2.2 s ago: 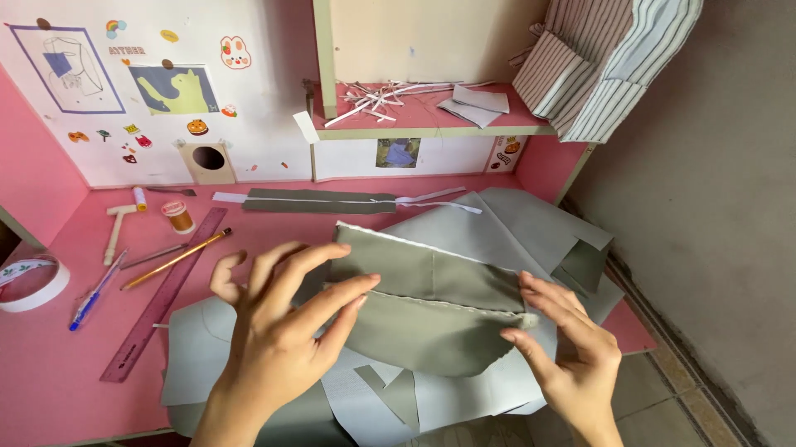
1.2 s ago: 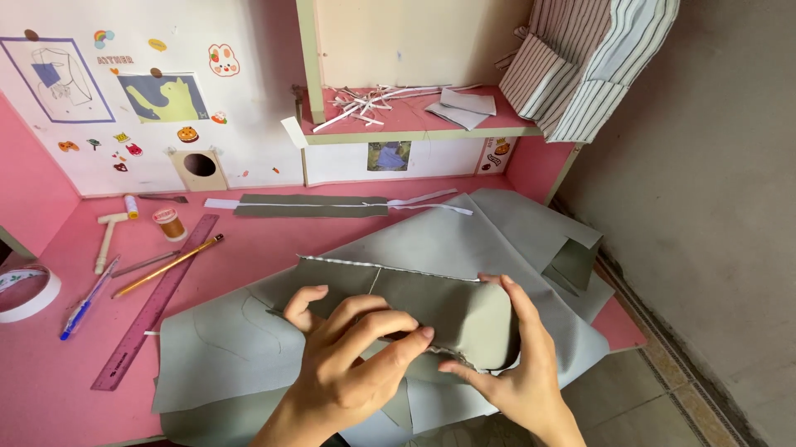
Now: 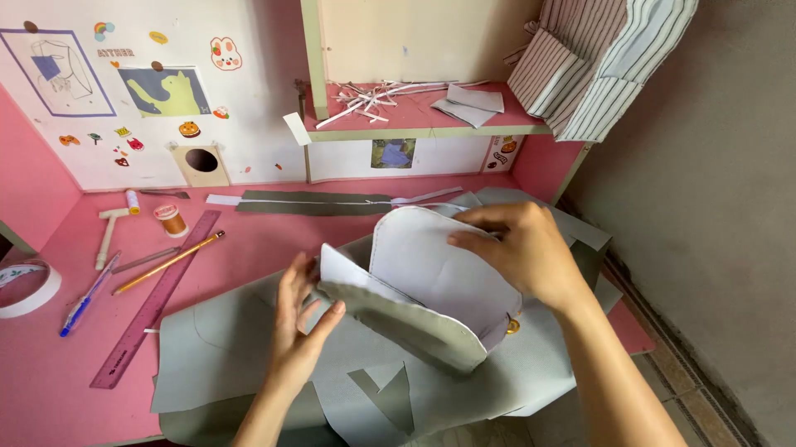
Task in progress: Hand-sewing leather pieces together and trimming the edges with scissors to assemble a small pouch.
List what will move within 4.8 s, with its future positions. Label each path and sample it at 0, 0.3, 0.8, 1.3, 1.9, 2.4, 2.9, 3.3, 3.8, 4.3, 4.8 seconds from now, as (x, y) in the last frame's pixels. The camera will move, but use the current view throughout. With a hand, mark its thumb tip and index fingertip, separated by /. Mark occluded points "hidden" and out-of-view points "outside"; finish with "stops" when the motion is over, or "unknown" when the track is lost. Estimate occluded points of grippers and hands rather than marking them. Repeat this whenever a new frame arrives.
olive leather pouch with white lining: (417, 288) (423, 282) (425, 279) (423, 285) (425, 340) (431, 344) (421, 290) (405, 308) (412, 314) (418, 311) (430, 299)
left hand: (340, 307)/(302, 257) (356, 329)/(319, 263) (336, 286)/(354, 259) (323, 353)/(355, 312) (326, 357)/(343, 319) (356, 322)/(359, 289) (357, 309)/(354, 288) (347, 317)/(351, 304) (352, 313)/(352, 304) (351, 311)/(352, 291) (365, 320)/(356, 300)
right hand: (450, 238)/(452, 233) (545, 252)/(525, 217) (448, 345)/(504, 287) (464, 334)/(494, 275) (505, 315)/(467, 325) (531, 353)/(518, 334) (537, 302)/(492, 305) (533, 301)/(496, 328) (530, 313)/(494, 333) (533, 315)/(516, 346) (580, 330)/(506, 325)

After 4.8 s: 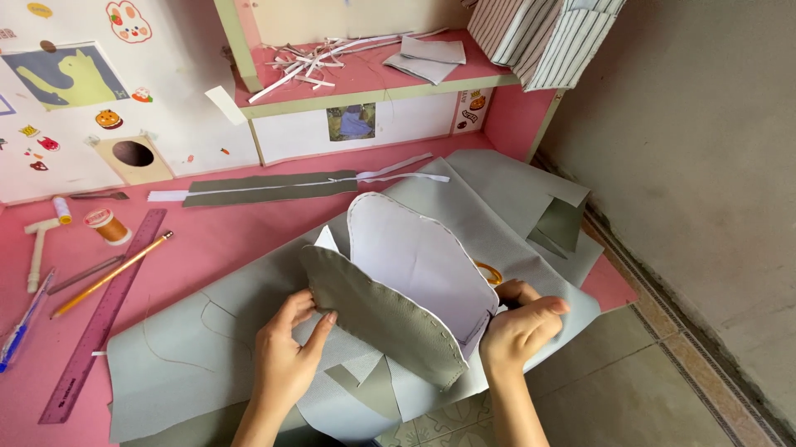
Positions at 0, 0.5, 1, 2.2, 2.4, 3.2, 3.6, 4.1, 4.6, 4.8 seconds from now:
olive leather pouch with white lining: (400, 288) (392, 303) (403, 282) (375, 298) (391, 281) (383, 281) (383, 281) (386, 277) (376, 277) (379, 277)
left hand: (332, 317)/(321, 296) (332, 317)/(322, 301) (326, 315)/(317, 304) (402, 387)/(370, 355) (379, 376)/(371, 345) (338, 338)/(332, 358) (325, 337)/(326, 360) (335, 345)/(328, 370) (341, 354)/(332, 366) (345, 353)/(336, 357)
right hand: (564, 309)/(485, 306) (539, 274)/(501, 302) (479, 352)/(474, 328) (404, 395)/(420, 324) (392, 384)/(429, 335) (351, 365)/(414, 281) (352, 362)/(407, 285) (356, 357)/(405, 288) (363, 364)/(401, 290) (362, 365)/(402, 292)

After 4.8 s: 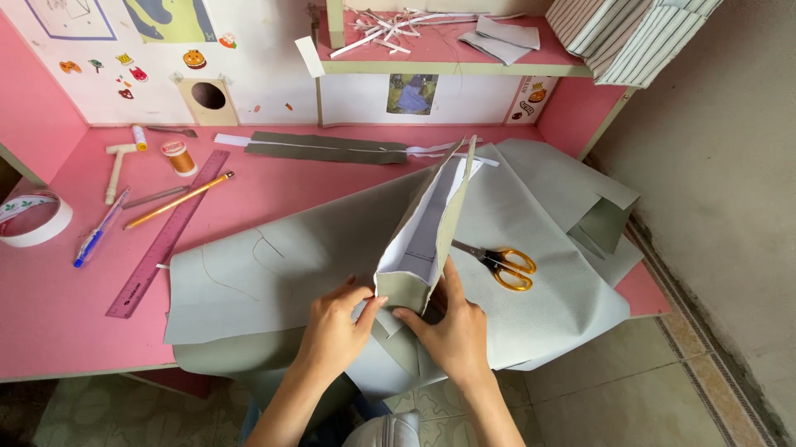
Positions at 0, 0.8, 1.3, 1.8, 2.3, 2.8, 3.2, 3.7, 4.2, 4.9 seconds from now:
olive leather pouch with white lining: (425, 233) (431, 221) (466, 216) (412, 234) (479, 233) (457, 220) (481, 216) (446, 250) (446, 235) (444, 234)
length of brown thread: (245, 272) (245, 272) (245, 272) (245, 272) (245, 272) (245, 272) (245, 272) (245, 272) (245, 272) (275, 269)
left hand: (382, 299)/(372, 302) (378, 294)/(378, 285) (370, 258)/(365, 223) (413, 330)/(435, 332) (387, 306)/(387, 285) (415, 298)/(412, 298) (389, 285)/(395, 280) (417, 333)/(396, 258) (388, 243)/(368, 210) (261, 246)/(261, 249)
right hand: (396, 312)/(442, 253) (515, 302)/(545, 261) (482, 291)/(537, 242) (470, 240)/(491, 203) (480, 294)/(477, 275) (439, 281)/(461, 248) (528, 266)/(486, 240) (523, 281)/(545, 265) (468, 285)/(513, 260) (530, 302)/(543, 291)

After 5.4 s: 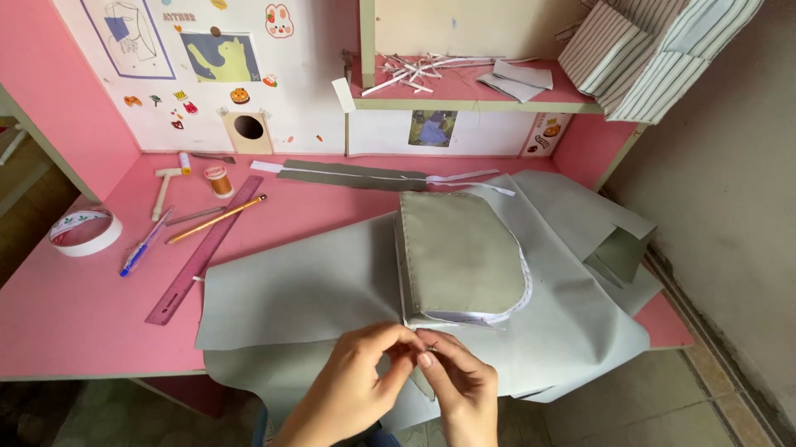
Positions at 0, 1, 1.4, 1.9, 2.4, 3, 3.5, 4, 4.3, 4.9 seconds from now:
sewing needle: (429, 350) (586, 316) (467, 351) (319, 308) stops
length of brown thread: (420, 350) (457, 346) (409, 383) (328, 340) (340, 386) (342, 386) (344, 379) (352, 372) (346, 380) (357, 389)
left hand: (410, 352)/(420, 356) (297, 363)/(307, 368) (298, 407)/(307, 397) (288, 410)/(272, 411) (328, 381)/(329, 401) (333, 386)/(327, 400) (336, 382)/(328, 396) (349, 381)/(344, 371) (342, 387)/(344, 384) (349, 392)/(350, 399)
right hand: (421, 359)/(417, 336) (581, 320)/(569, 316) (463, 363)/(469, 335) (290, 376)/(281, 355) (347, 363)/(344, 377) (353, 383)/(338, 376) (353, 380)/(341, 373) (365, 371)/(357, 366) (360, 378)/(353, 372) (363, 390)/(355, 388)

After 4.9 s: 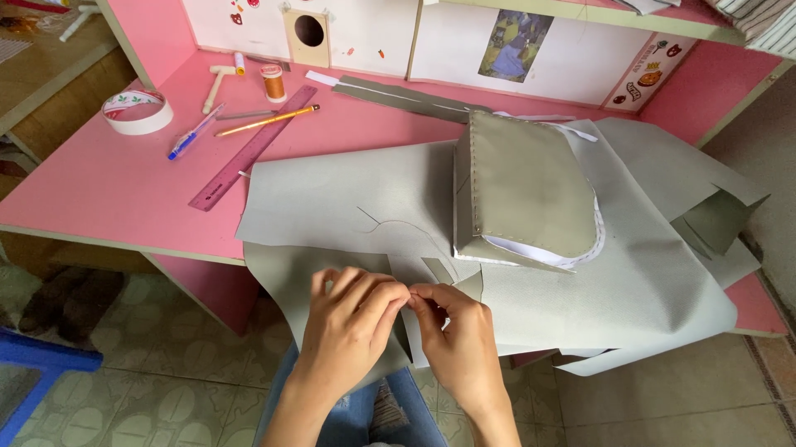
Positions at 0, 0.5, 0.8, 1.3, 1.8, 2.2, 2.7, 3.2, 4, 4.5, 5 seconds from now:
right hand: (411, 298)/(401, 297) (415, 297)/(405, 302) (415, 306)/(405, 310) (416, 295)/(403, 305) (417, 308)/(403, 302) (412, 308)/(403, 307) (418, 305)/(411, 310) (420, 301)/(409, 302) (422, 299)/(414, 298) (422, 303)/(408, 296) (419, 301)/(407, 292)

